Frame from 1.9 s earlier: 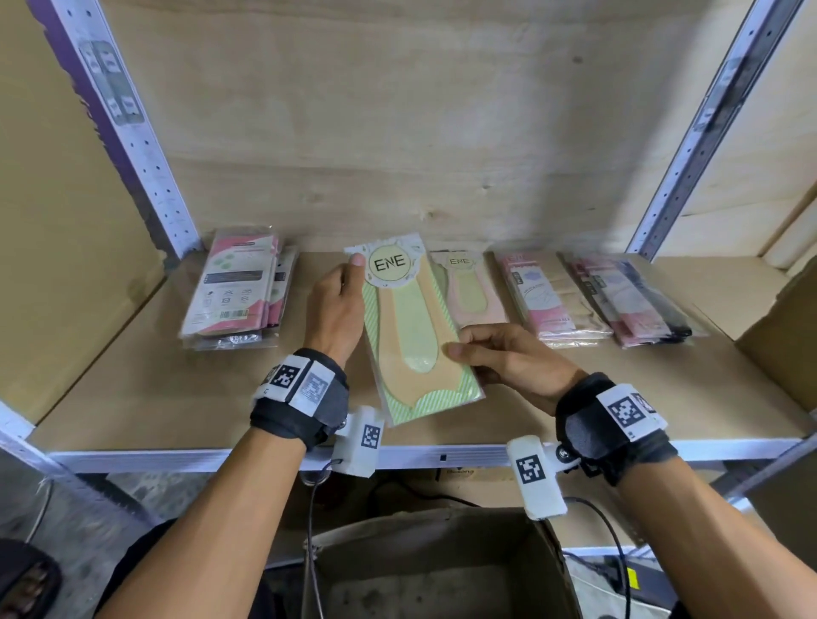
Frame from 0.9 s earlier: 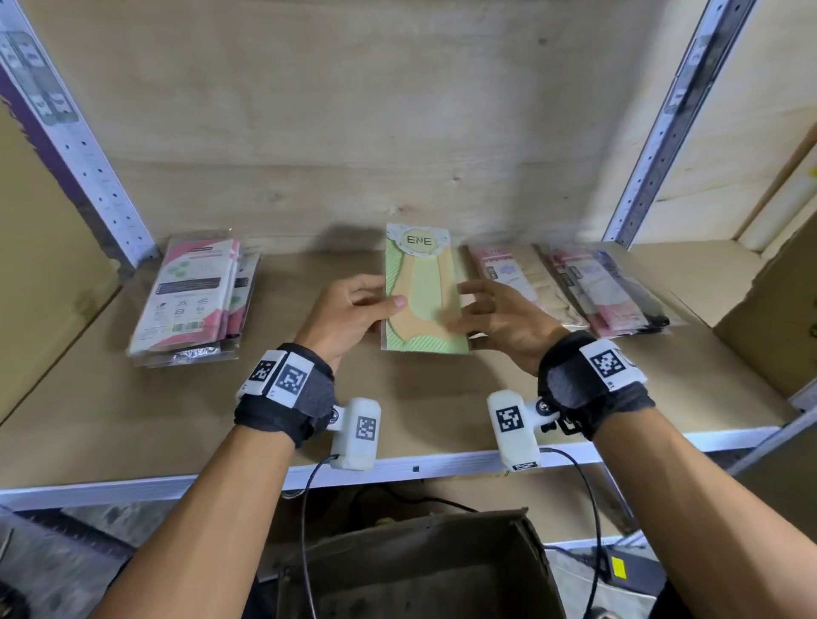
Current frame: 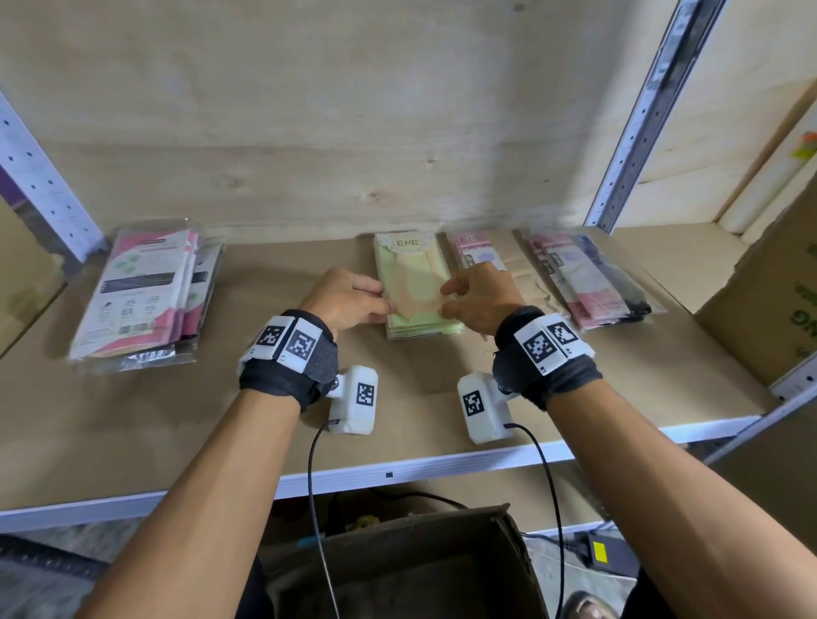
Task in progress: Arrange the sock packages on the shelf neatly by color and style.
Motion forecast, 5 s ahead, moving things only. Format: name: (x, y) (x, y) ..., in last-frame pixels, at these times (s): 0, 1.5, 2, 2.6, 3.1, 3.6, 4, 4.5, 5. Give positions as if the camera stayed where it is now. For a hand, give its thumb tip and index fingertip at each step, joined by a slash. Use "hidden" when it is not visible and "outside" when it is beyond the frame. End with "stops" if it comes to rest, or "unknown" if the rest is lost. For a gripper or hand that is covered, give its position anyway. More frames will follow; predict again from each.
pink-label beige stocking package: (138, 288) (183, 296) (283, 256) (319, 297) (370, 339) (367, 347) (362, 342) (379, 343) (359, 340)
left hand: (393, 314)/(378, 292) (117, 329)/(141, 304) (223, 288)/(253, 259) (327, 304)/(330, 294) (268, 258)/(273, 259) (254, 246)/(263, 303) (249, 241)/(268, 272) (281, 255)/(307, 293) (258, 250)/(301, 272)
right hand: (445, 307)/(445, 290) (220, 320)/(224, 294) (338, 274)/(350, 250) (393, 318)/(397, 297) (434, 331)/(427, 331) (435, 326)/(429, 329) (431, 328)/(427, 329) (445, 323)/(443, 327) (432, 324)/(426, 324)

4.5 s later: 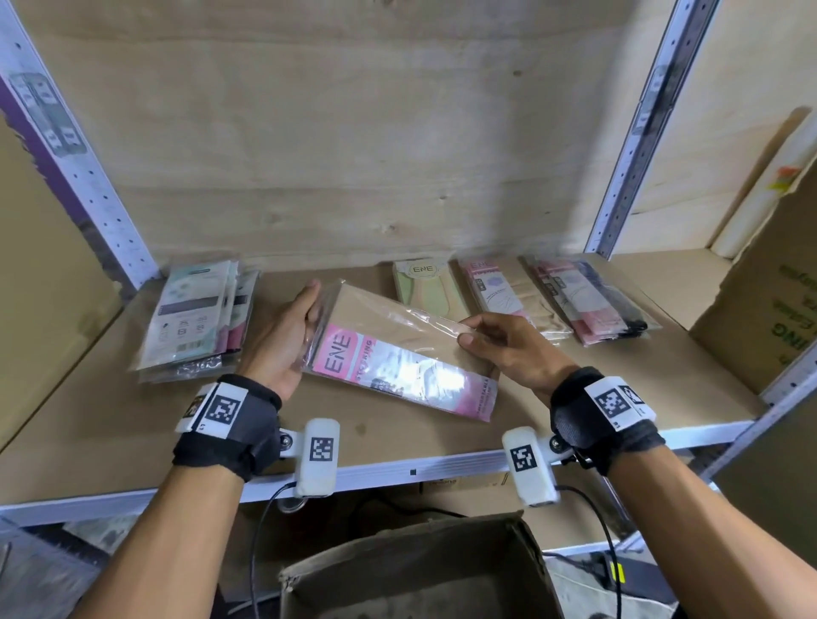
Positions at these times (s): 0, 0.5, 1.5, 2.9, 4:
pink-label beige stocking package: (403, 352) (388, 350) (405, 313) (511, 296) (513, 293)
left hand: (321, 278)/(343, 309) (305, 273)/(340, 291) (392, 337)/(402, 345) (517, 320)/(490, 307) (171, 314)/(174, 312)
right hand: (461, 335)/(459, 340) (449, 336)/(444, 337) (433, 308)/(441, 330) (561, 322)/(563, 316) (267, 320)/(262, 322)

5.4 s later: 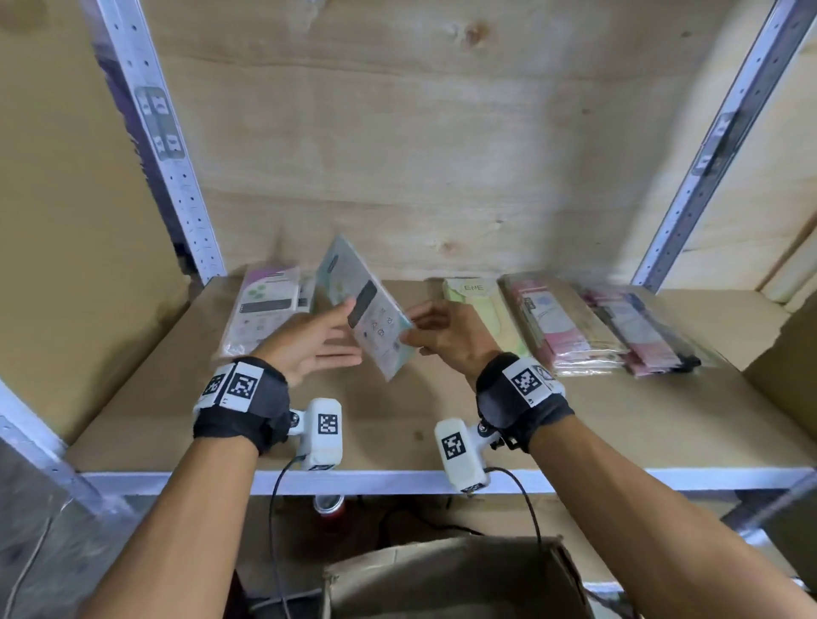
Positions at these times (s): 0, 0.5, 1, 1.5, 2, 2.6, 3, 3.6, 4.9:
blue-label fishnet stocking package: (365, 305) (422, 330) (470, 363) (477, 373) (480, 370) (472, 364) (477, 338) (480, 327) (400, 322)
left hand: (359, 297)/(355, 318) (414, 321)/(412, 316) (410, 303)/(417, 304) (400, 296)/(396, 339) (396, 297)/(398, 330) (396, 279)/(395, 319) (373, 271)/(413, 298) (453, 369)/(448, 354) (379, 341)/(373, 342)
right hand: (406, 339)/(408, 325) (482, 332)/(484, 319) (516, 358)/(511, 354) (506, 344)/(506, 359) (503, 342)/(508, 360) (499, 343)/(502, 362) (513, 332)/(512, 343) (504, 358)/(498, 336) (424, 350)/(433, 343)

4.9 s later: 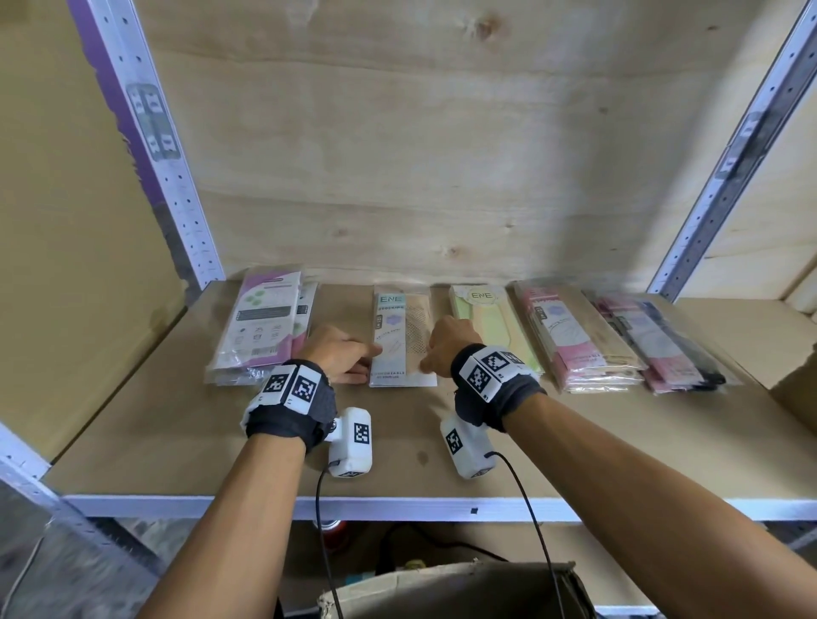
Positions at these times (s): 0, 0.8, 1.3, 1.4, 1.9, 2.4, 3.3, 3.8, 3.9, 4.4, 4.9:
blue-label fishnet stocking package: (403, 336) (418, 309) stops
purple-label stocking package: (259, 318) (259, 318) (262, 323) (276, 327) (321, 315) (412, 366) (443, 383) (453, 379) (455, 380) (449, 379) (444, 376)
left hand: (381, 353)/(375, 354) (248, 300)/(251, 300) (244, 315)/(247, 316) (259, 321)/(259, 321) (318, 297)/(326, 303) (369, 328)/(371, 324) (350, 292)/(349, 338) (350, 289)/(347, 328) (354, 288)/(353, 319) (354, 285)/(353, 313) (324, 272)/(351, 292)
right hand: (428, 363)/(438, 356) (337, 327)/(337, 330) (293, 356)/(307, 351) (310, 352)/(317, 349) (380, 369)/(366, 342) (455, 361)/(448, 363) (478, 349)/(485, 373) (487, 343)/(499, 365) (488, 344)/(499, 368) (477, 347)/(486, 368) (482, 351)/(493, 366)

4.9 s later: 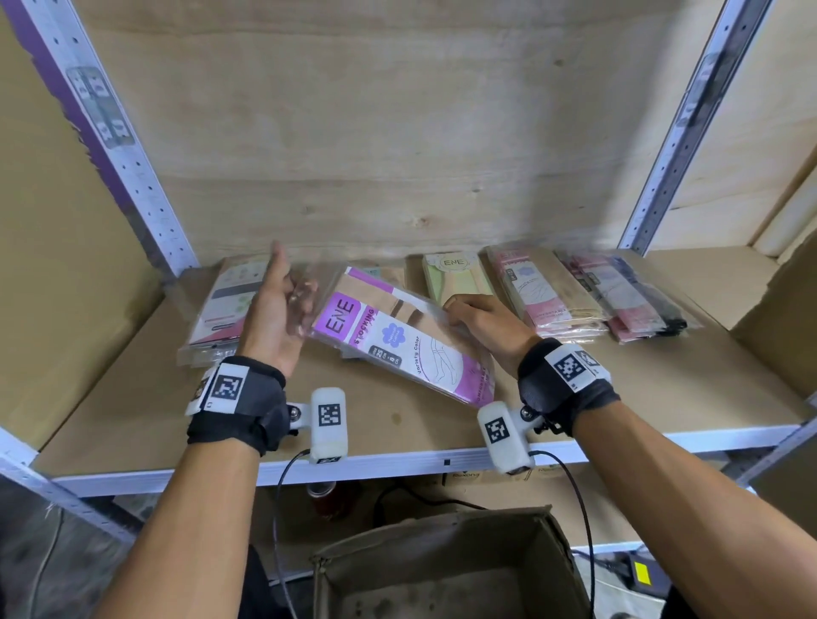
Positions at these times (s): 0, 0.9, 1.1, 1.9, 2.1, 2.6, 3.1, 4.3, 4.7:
purple-label stocking package: (401, 336) (353, 297) (354, 298) (356, 301) (344, 292) stops
pink-label black stocking package: (230, 300) (230, 300) (230, 300) (230, 300) (230, 300) (228, 295) (278, 295) (407, 365) (390, 349)
left hand: (284, 247)/(314, 266) (350, 333)/(347, 322) (350, 335)/(345, 320) (326, 305)/(320, 298) (258, 285)/(263, 278) (224, 307)/(221, 314) (253, 323)/(261, 294) (325, 293)/(327, 320) (314, 267)/(327, 285)
right hand: (449, 314)/(457, 327) (392, 311)/(405, 295) (393, 317)/(408, 301) (390, 309)/(399, 291) (341, 290)/(344, 284) (263, 315)/(261, 309) (305, 287)/(300, 278) (419, 334)/(416, 345) (430, 335)/(424, 344)

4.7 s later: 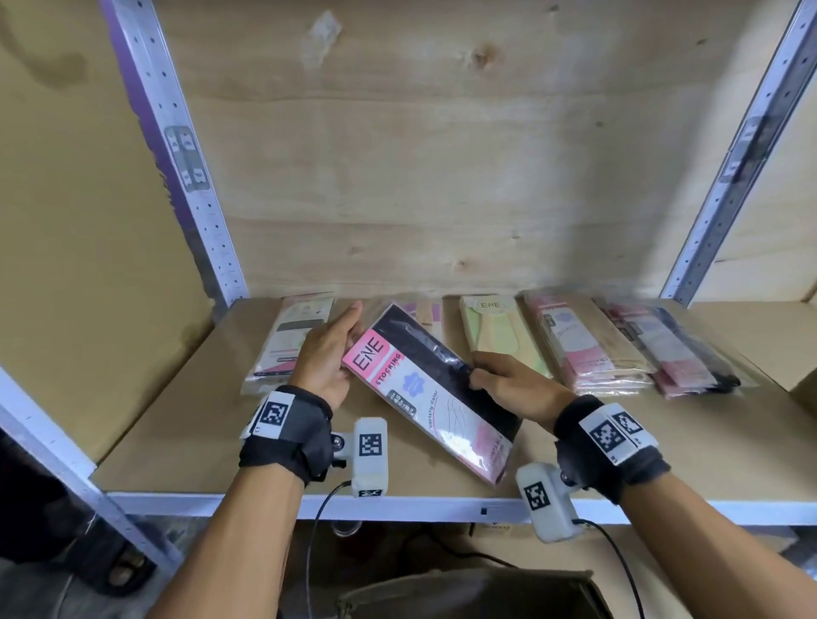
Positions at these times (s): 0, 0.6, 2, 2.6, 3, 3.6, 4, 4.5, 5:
pink-label black stocking package: (431, 389) (432, 349) (415, 313) (521, 305) (642, 304) (671, 341) (663, 341) stops
left hand: (362, 305)/(372, 323) (393, 314)/(416, 347) (399, 345)/(391, 324) (512, 341)/(498, 317) (641, 339)/(632, 327) (701, 368)/(665, 337) (694, 365)/(654, 337) (672, 319)/(642, 315) (487, 314)/(491, 317)
right hand: (470, 377)/(464, 387) (467, 363)/(464, 353) (429, 326)/(439, 323) (548, 322)/(559, 313) (686, 324)/(685, 328) (727, 362)/(718, 360) (721, 359)/(713, 358) (740, 339)/(729, 335) (702, 341)/(707, 333)

